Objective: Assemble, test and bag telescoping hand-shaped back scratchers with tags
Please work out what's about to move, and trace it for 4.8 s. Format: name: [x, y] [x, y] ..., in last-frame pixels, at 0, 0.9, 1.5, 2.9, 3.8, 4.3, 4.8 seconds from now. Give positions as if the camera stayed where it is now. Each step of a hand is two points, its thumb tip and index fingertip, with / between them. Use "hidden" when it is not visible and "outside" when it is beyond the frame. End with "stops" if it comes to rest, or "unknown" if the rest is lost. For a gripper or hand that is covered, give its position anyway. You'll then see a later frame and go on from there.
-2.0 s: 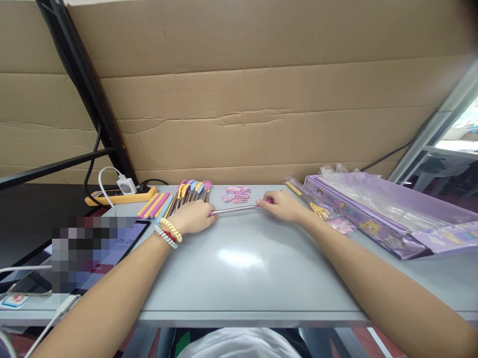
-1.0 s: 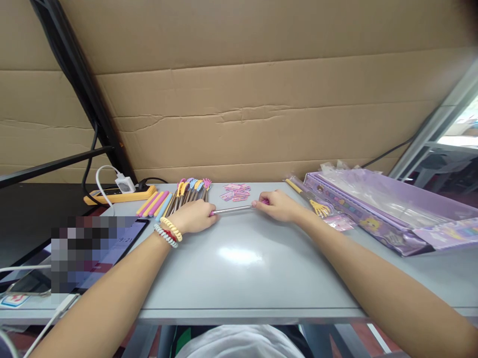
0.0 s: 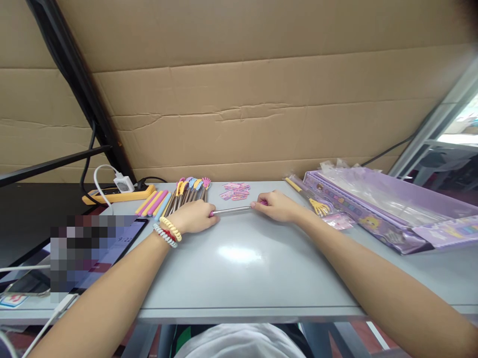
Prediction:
left hand: [218, 217]/[208, 222] [221, 218]/[211, 222] [221, 216]/[212, 221] [227, 210]/[219, 211] [225, 208]/[215, 211] [227, 204]/[207, 212] [230, 210]/[214, 217]
right hand: [251, 204]/[265, 210] [253, 202]/[268, 209] [260, 201]/[273, 208] [256, 195]/[272, 204] [249, 205]/[270, 208] [243, 204]/[267, 208] [246, 210]/[265, 213]

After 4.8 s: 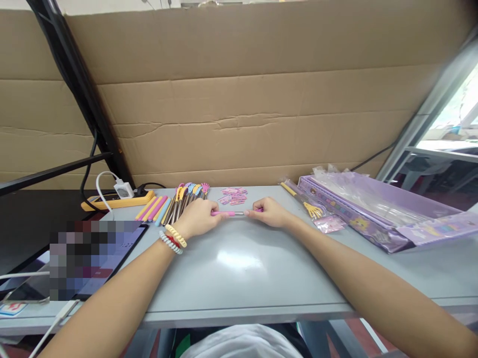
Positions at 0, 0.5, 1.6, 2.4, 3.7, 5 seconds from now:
pink telescoping back scratcher: [235, 214] [233, 216] [250, 171] [242, 179] [238, 172] [239, 188]
left hand: [229, 214]/[214, 220] [227, 215]/[219, 219] [164, 177]/[168, 178] [173, 187]/[175, 186] [176, 177]/[176, 180] [215, 194]/[213, 192]
right hand: [244, 213]/[262, 216] [244, 219]/[258, 222] [334, 165]/[340, 169] [329, 160]/[323, 167] [343, 159]/[334, 168] unknown

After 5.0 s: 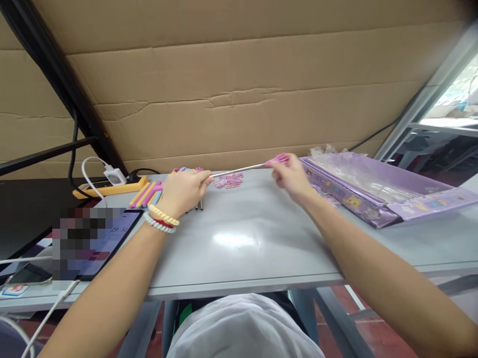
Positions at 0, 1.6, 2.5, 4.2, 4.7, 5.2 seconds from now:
pink telescoping back scratcher: [233, 171] [261, 157] [238, 161] [234, 172] [223, 197] [237, 196]
left hand: [208, 178]/[207, 177] [163, 165]/[165, 167] [153, 170]/[154, 169] [178, 181]/[175, 181] [219, 198]/[217, 192] [221, 200]/[210, 201]

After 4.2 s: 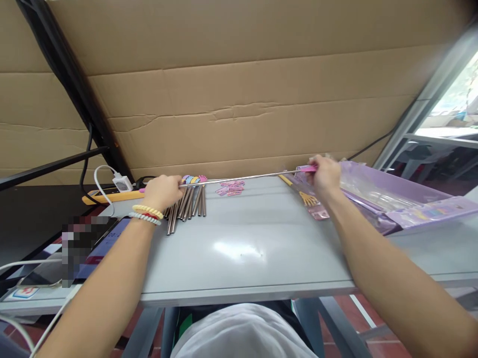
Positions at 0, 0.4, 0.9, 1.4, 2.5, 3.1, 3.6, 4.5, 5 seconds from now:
pink telescoping back scratcher: [235, 179] [225, 204] [238, 203] [243, 196] [258, 201] stops
left hand: [182, 188]/[179, 188] [221, 204]/[219, 199] [223, 206]/[212, 207] [231, 208]/[224, 210] [163, 193]/[156, 198] [162, 195]/[154, 196] [163, 195]/[153, 198] [165, 195]/[159, 203] [166, 194]/[159, 203]
right hand: [308, 161]/[307, 167] [238, 208]/[243, 214] [260, 206]/[261, 207] [257, 194]/[254, 193] [252, 213]/[261, 203] stops

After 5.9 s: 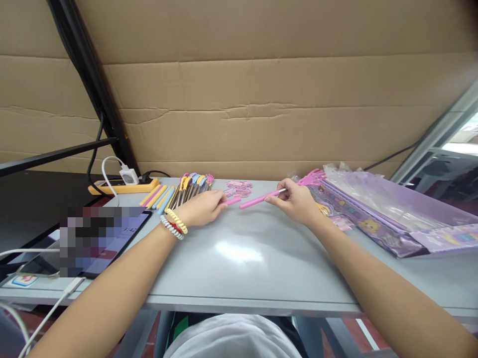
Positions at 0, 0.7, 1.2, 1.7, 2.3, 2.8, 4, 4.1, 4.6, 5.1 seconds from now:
pink telescoping back scratcher: [278, 192] [278, 191] [276, 194] [274, 197] [268, 200] [251, 192] [236, 195] [233, 190] [232, 173] [244, 185]
pink handle sleeve: [229, 203] [229, 200] [222, 194] [166, 186] [162, 195] stops
clear plastic bag: hidden hidden hidden hidden hidden hidden [394, 161] [402, 120] [262, 183] [253, 193]
left hand: [226, 204]/[223, 206] [225, 201]/[228, 203] [222, 191]/[219, 194] [168, 188]/[161, 188] [229, 192]/[223, 194] [237, 203]/[230, 209] [228, 201]/[222, 207] [227, 196]/[222, 202] [224, 186]/[222, 190] [235, 196]/[232, 202]
right hand: [264, 198]/[279, 194] [268, 191]/[282, 192] [263, 197]/[277, 196] [263, 202]/[275, 199] [257, 206]/[268, 203] [262, 203]/[258, 190] [359, 179]/[364, 181] [351, 170]/[359, 165] [246, 223]/[245, 204] [249, 217]/[245, 182]

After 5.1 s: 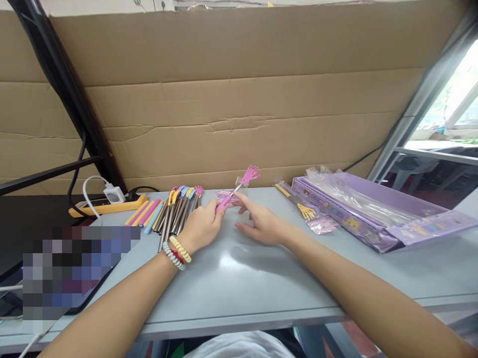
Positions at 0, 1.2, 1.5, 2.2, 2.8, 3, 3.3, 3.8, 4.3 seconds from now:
pink telescoping back scratcher: [232, 195] [250, 227] [250, 226] [247, 221] [251, 203] [260, 196] [256, 189] [252, 197] [253, 199]
clear plastic bag: [240, 203] [242, 207] [239, 207] [222, 197] [200, 188] [198, 198] [202, 203] [224, 208] [230, 211]
left hand: [224, 207]/[221, 213] [236, 242]/[242, 236] [236, 243]/[241, 236] [225, 209]/[226, 193] [209, 197]/[182, 177] [204, 200]/[184, 179] [211, 205]/[196, 194] [229, 207]/[208, 205] [233, 209]/[233, 216]
right hand: [239, 226]/[232, 192] [247, 233]/[248, 229] [250, 229]/[246, 229] [241, 221]/[244, 231] [250, 227]/[234, 206] [253, 207]/[242, 196] [257, 202]/[252, 187] [243, 215]/[259, 212] [242, 212]/[259, 212]

